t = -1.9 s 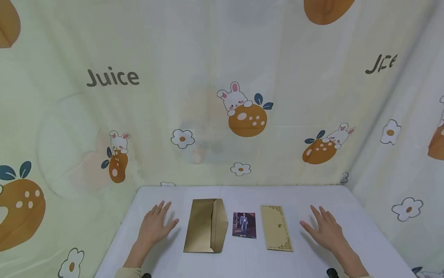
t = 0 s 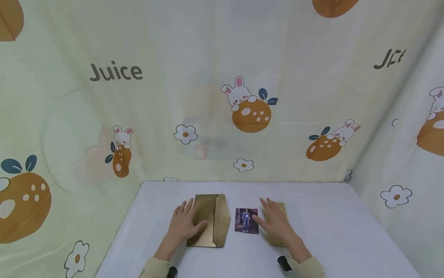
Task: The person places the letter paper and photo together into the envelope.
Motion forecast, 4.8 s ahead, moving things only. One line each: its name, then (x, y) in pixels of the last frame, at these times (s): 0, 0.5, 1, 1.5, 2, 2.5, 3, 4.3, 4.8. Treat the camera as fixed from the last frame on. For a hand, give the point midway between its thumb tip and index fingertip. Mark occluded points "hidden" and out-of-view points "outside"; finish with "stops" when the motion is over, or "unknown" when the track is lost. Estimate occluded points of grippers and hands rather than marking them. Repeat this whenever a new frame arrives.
left hand: (211, 208) (219, 209) (226, 210) (224, 213) (221, 219) stops
right hand: (263, 204) (243, 210) (228, 216) (228, 219) (229, 219) (229, 218) (230, 218) (259, 208) (263, 205)

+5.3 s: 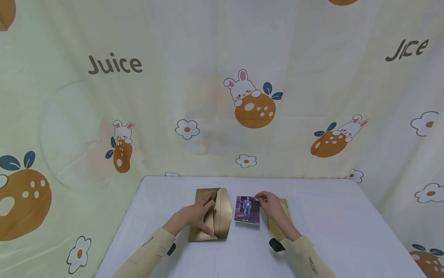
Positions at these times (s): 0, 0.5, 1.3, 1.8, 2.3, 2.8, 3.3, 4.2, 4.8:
portrait photo: (247, 210) (237, 210) (219, 214) (217, 214) (216, 216) (215, 217) hidden hidden hidden
right hand: (264, 196) (252, 196) (234, 197) (226, 198) (222, 200) (222, 201) (230, 196) (279, 208) (289, 208)

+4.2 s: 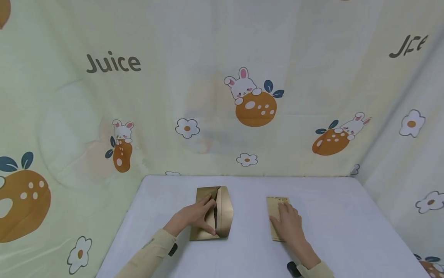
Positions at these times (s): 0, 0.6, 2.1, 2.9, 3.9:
folded tan letter paper: (281, 219) (282, 219) (271, 211) (245, 212) (222, 211)
right hand: (280, 207) (290, 208) (285, 203) (259, 203) (237, 203)

